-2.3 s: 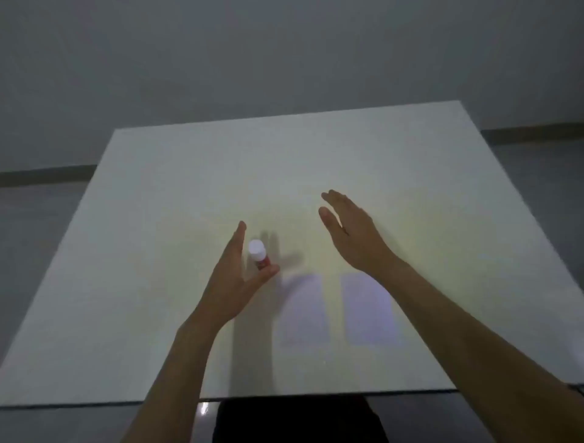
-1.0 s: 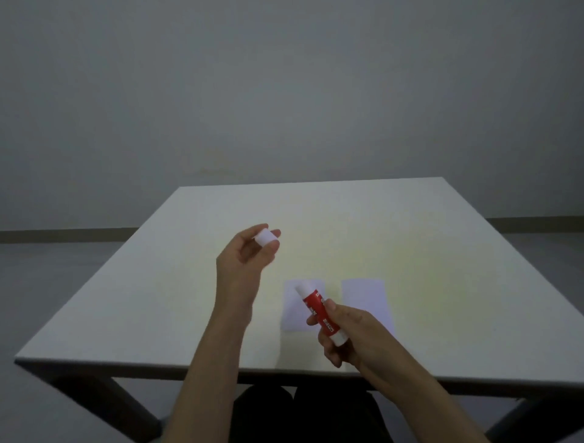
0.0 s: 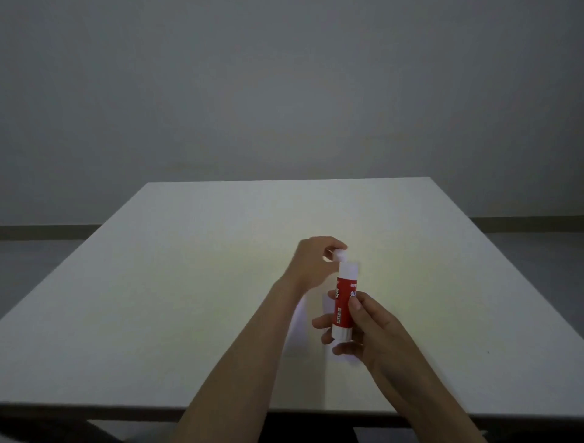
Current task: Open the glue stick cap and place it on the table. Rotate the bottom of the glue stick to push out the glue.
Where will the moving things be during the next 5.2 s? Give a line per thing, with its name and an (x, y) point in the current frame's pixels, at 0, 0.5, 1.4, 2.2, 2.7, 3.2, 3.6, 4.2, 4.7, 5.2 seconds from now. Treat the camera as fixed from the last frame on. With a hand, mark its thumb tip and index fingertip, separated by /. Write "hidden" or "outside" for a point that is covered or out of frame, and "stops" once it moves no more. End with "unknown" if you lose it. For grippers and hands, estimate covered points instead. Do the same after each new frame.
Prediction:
red and white glue stick: (345, 301) (373, 298) (302, 312) (286, 314) (293, 315) (297, 313) (305, 306) (312, 306) (330, 304) (312, 286)
white glue stick cap: (339, 254) (361, 262) stops
left hand: (334, 261)/(342, 250) (363, 263)/(368, 258) (311, 302)/(313, 292) (291, 318)/(289, 294) (302, 311)/(301, 296) (302, 315)/(302, 295) (307, 300)/(310, 288) (311, 298)/(317, 287) (328, 299)/(335, 282) (305, 286)/(308, 264)
right hand: (349, 300)/(323, 297) (378, 297)/(352, 294) (311, 339)/(303, 304) (305, 322)/(282, 324) (320, 322)/(295, 339) (324, 303)/(313, 358) (323, 304)/(324, 354) (334, 297)/(314, 338) (334, 294)/(338, 337) (337, 292)/(326, 307)

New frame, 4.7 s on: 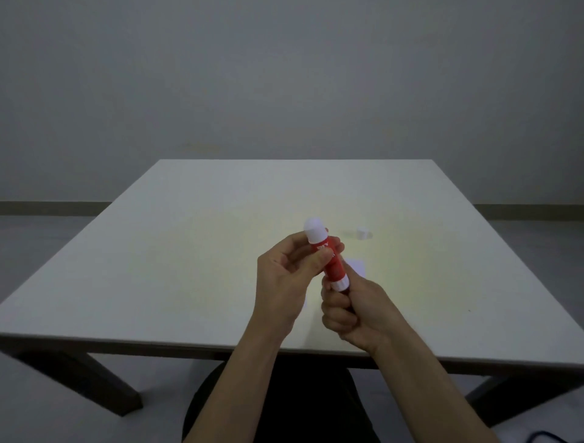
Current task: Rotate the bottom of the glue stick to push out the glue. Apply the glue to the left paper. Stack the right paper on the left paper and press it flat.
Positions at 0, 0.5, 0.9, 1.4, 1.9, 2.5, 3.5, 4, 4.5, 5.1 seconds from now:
red and white glue stick: (328, 256) (312, 242) (314, 250) (281, 284) (293, 277) (319, 265) (303, 260) (327, 261) (280, 280) (245, 223)
left hand: (326, 249)/(331, 233) (306, 242)/(310, 222) (273, 291)/(276, 249) (275, 298)/(278, 255) (274, 299)/(277, 255) (274, 298)/(278, 254) (273, 299)/(277, 254) (274, 293)/(278, 251) (261, 242)/(274, 241) (247, 213)/(245, 223)
right hand: (332, 251)/(333, 285) (334, 246)/(324, 260) (324, 249)/(309, 240) (277, 285)/(267, 282) (293, 275)/(281, 274) (320, 262)/(309, 259) (306, 253)/(296, 252) (338, 262)/(327, 250) (273, 287)/(271, 273) (248, 330)/(260, 322)

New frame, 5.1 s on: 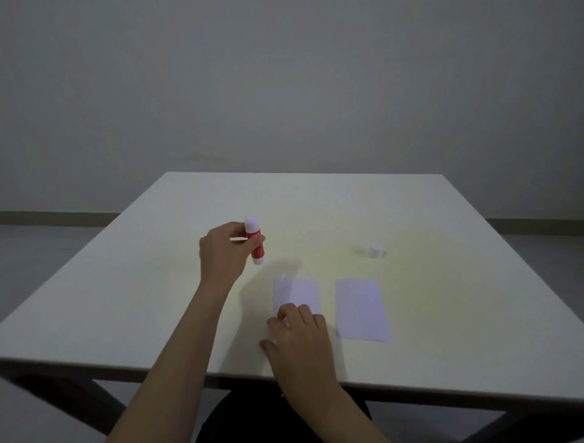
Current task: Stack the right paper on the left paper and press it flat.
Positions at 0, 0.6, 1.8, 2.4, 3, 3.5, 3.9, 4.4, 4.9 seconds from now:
small white paper sheet: (297, 301) (298, 299) (358, 290) (365, 301) (364, 305) (363, 308) (361, 308) stops
left hand: (258, 231)/(257, 241) (263, 239)/(262, 241) (323, 280)/(331, 282) (340, 299)/(340, 304) (340, 303)/(339, 307) (336, 308)/(337, 310) (337, 303)/(331, 302) (345, 317)/(339, 277) (350, 332)/(341, 276)
right hand: (259, 357)/(271, 348) (286, 352)/(278, 362) (390, 314)/(383, 318) (388, 301)/(387, 311) (386, 304)/(386, 313) (386, 309)/(387, 317) (389, 313)/(389, 312) (383, 308)/(379, 291) (405, 321)/(396, 293)

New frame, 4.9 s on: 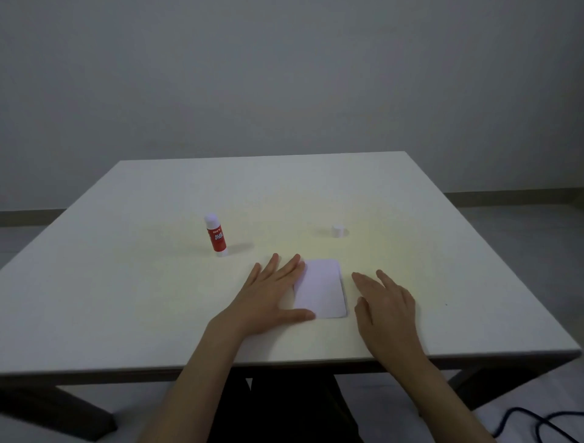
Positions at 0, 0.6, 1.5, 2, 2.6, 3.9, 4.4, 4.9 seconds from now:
small white paper sheet: (320, 289) (320, 289) (320, 289) (320, 289) (316, 287) (298, 292) (280, 297) (280, 297)
left hand: (312, 312)/(303, 257) (314, 312)/(302, 259) (313, 313)/(303, 260) (317, 316)/(304, 260) (314, 316)/(301, 257) (297, 319)/(284, 260) (261, 281)/(254, 243) (227, 228)/(230, 239)
right hand: (364, 295)/(355, 270) (358, 299)/(349, 274) (306, 309)/(313, 267) (315, 308)/(321, 262) (293, 330)/(290, 277) (298, 316)/(296, 270) (274, 325)/(276, 268) (290, 295)/(287, 260)

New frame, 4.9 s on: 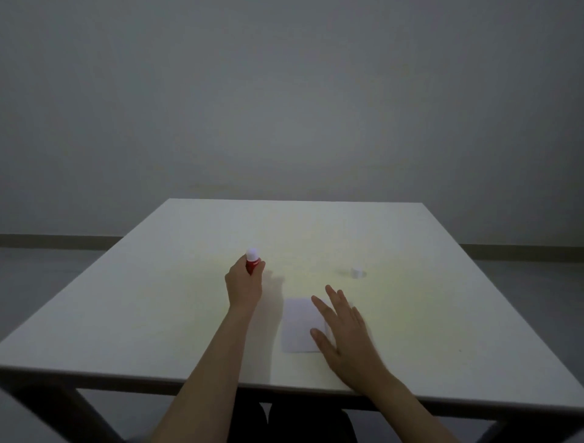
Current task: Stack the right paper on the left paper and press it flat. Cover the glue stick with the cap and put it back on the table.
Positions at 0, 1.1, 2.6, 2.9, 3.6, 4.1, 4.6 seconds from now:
red and white glue stick: (253, 267) (295, 280) (268, 294) (268, 299) (264, 300) (259, 270) (260, 274)
white glue stick cap: (358, 272) (358, 272) (297, 268) (283, 286) (275, 284) (256, 253) (258, 259)
left hand: (259, 262)/(261, 272) (304, 269)/(303, 265) (273, 294)/(274, 266) (276, 300)/(281, 273) (277, 309)/(269, 288) (270, 270)/(255, 265) (272, 278)/(257, 272)
right hand: (311, 326)/(311, 294) (309, 283)/(281, 305) (294, 274)/(287, 258) (280, 284)/(273, 277) (271, 291)/(267, 273) (302, 292)/(303, 272) (315, 306)/(311, 282)

